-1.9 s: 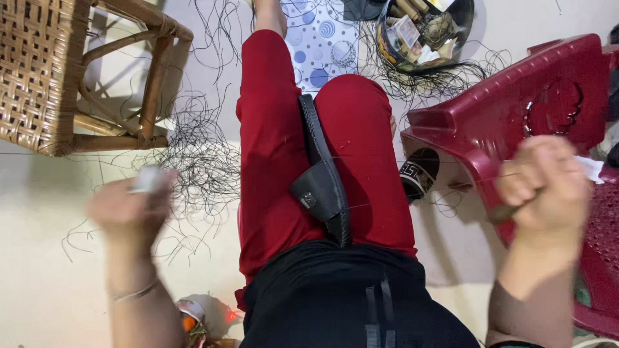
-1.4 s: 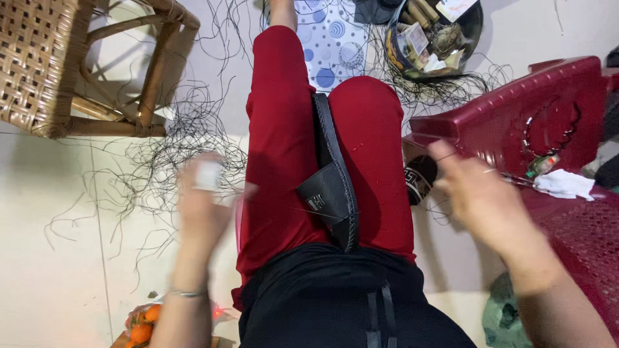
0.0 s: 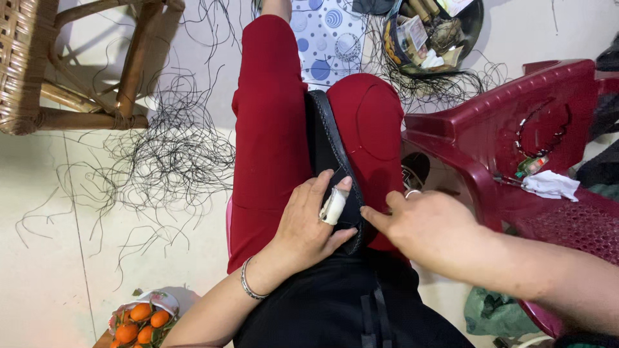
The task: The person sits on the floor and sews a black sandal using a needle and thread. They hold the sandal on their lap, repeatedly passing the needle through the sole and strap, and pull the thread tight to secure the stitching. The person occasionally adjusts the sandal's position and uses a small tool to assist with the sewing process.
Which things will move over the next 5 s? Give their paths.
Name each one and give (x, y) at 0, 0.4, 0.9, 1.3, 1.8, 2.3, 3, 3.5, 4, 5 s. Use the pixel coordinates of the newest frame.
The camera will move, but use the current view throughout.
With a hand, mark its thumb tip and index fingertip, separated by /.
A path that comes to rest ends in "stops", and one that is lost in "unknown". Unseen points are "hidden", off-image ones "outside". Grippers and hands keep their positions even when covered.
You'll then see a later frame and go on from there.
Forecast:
black slide sandal: (336, 169) (332, 164) (328, 153) (323, 154) (324, 151) (324, 158) (323, 152) (323, 149) (340, 164) (340, 164)
wooden-handled sewing awl: hidden hidden hidden hidden hidden hidden hidden hidden (412, 192) (498, 216)
black sewing thread: (362, 135) (362, 135) (371, 117) (375, 130) (371, 142) (368, 151) (363, 119) (365, 112) (384, 154) (318, 228)
left hand: (350, 230)/(347, 178) (350, 225)/(354, 189) (324, 218)/(321, 205) (330, 254)/(330, 247) (334, 202)/(321, 188) (329, 215)/(315, 187) (336, 210)/(319, 179) (339, 202)/(331, 181) (305, 217)/(293, 192) (268, 214)/(258, 196)
right hand: (395, 221)/(372, 215) (372, 225)/(363, 218) (367, 181)/(359, 181) (352, 178)/(345, 179) (339, 170)/(348, 175) (457, 154)/(458, 153) (347, 184)/(346, 187) (353, 182)/(354, 179) (384, 197)/(379, 204) (449, 229)/(458, 203)

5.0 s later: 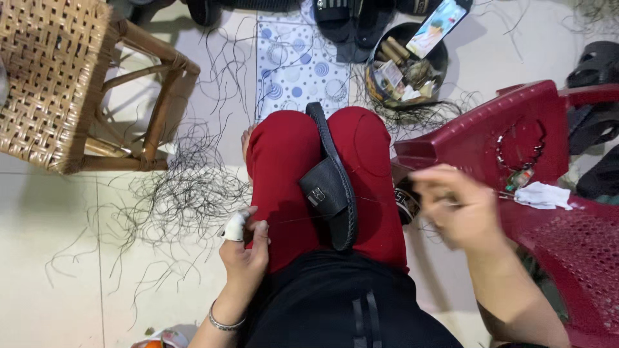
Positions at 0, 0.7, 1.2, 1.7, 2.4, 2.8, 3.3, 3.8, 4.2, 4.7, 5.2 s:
black slide sandal: (331, 182) (331, 182) (331, 182) (331, 182) (331, 182) (331, 182) (330, 175) (329, 171) (328, 169) (326, 183) (323, 183)
wooden-handled sewing awl: (449, 203) (368, 222) hidden hidden hidden (384, 192) (376, 184) (358, 201) hidden hidden hidden
left hand: (263, 225)/(255, 210) (260, 225)/(260, 213) (218, 230)/(212, 211) (340, 242)/(327, 233) (295, 257)/(302, 252) (317, 218)/(291, 170) (346, 232)/(320, 166) (353, 221)/(319, 170) (355, 219)/(322, 171) (312, 256)/(311, 255) (315, 269)/(315, 264)
right hand: (412, 220)/(415, 196) (371, 211)/(362, 201) (574, 180)/(591, 166) (362, 223)/(357, 201) (396, 153)/(399, 154) (378, 200)/(363, 178) (376, 194)/(354, 194) (394, 218)/(361, 197) (356, 209)/(343, 193) (345, 200)/(354, 193) (342, 198)/(349, 194)

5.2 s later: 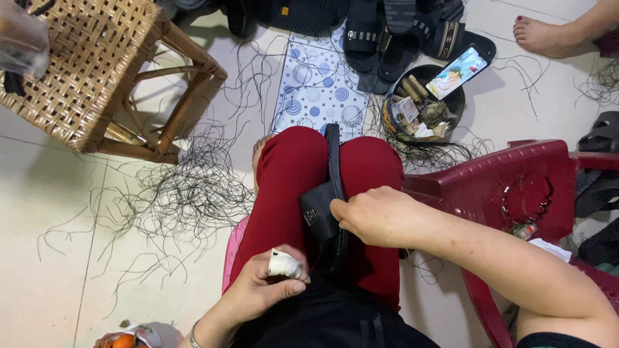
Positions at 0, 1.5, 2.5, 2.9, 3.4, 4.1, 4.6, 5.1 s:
wooden-handled sewing awl: hidden hidden hidden (378, 221) (420, 220) (362, 242) (567, 228) (389, 258)
black sewing thread: hidden hidden hidden hidden (363, 223) (348, 241) (367, 240) (274, 237)
left hand: (305, 287)/(306, 282) (339, 257)/(334, 235) (329, 242)/(321, 222) (338, 244)/(332, 221) (296, 257)/(294, 233) (294, 270)/(292, 245) (204, 230)/(209, 244) (150, 196)/(170, 206)
right hand: (342, 221)/(350, 219) (378, 230)/(360, 225) (340, 221)/(344, 220) (381, 230)/(364, 224) (405, 234)/(387, 214) (367, 242)/(361, 229) (579, 202)/(591, 195) (362, 255)/(361, 257)

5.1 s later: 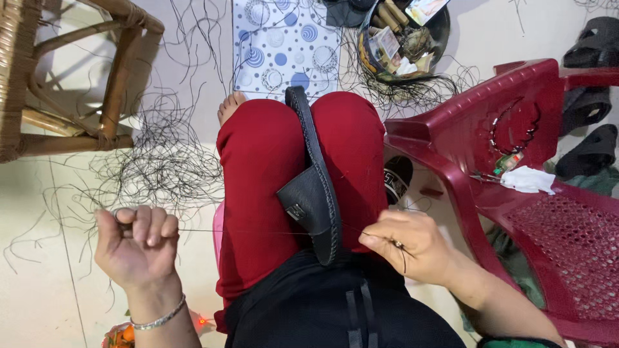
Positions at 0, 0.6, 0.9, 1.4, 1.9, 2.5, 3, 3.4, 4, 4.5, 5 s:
black slide sandal: (313, 184) (313, 184) (313, 184) (324, 175) (320, 178) (278, 198) (276, 195) (277, 200) (330, 196) (324, 180) (327, 181)
wooden-handled sewing awl: (395, 244) (441, 148) (385, 199) (377, 200) (349, 172) (318, 143) (318, 143) (318, 143) (431, 211) (393, 233) (373, 226)
left hand: (99, 208)/(127, 218) (157, 192)/(154, 201) (310, 235)/(263, 185) (348, 242)/(311, 186) (328, 241)/(301, 182) (327, 213)/(320, 206) (318, 203)/(319, 198) (324, 212)/(321, 199) (206, 221)/(200, 231) (269, 218)/(280, 196) (315, 207)/(322, 205)
right hand: (363, 238)/(361, 238) (421, 148)/(424, 131) (382, 211)/(361, 190) (392, 213)/(351, 203) (349, 232)/(353, 225) (341, 211)/(341, 201) (341, 217)/(336, 217) (346, 224)/(345, 228) (381, 238)/(379, 242) (355, 263)/(358, 245) (366, 235)/(364, 218)

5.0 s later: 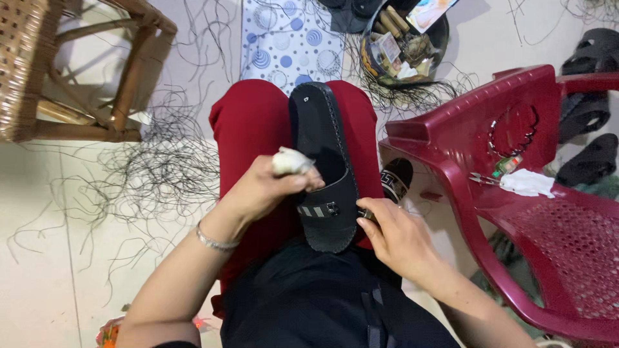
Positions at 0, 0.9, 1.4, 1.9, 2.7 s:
black slide sandal: (323, 167) (325, 163) (327, 174) (322, 183) (319, 185)
wooden-handled sewing awl: (368, 214) (440, 234) (401, 233) (381, 240) (379, 239)
left hand: (309, 186)/(317, 186) (329, 184)/(327, 183) (324, 172)/(321, 176) (309, 179)/(303, 180) (297, 182)/(288, 180)
right hand: (361, 221)/(359, 205) (418, 246)/(412, 212) (379, 242)/(375, 224) (353, 254)/(359, 218) (359, 237)/(343, 213)

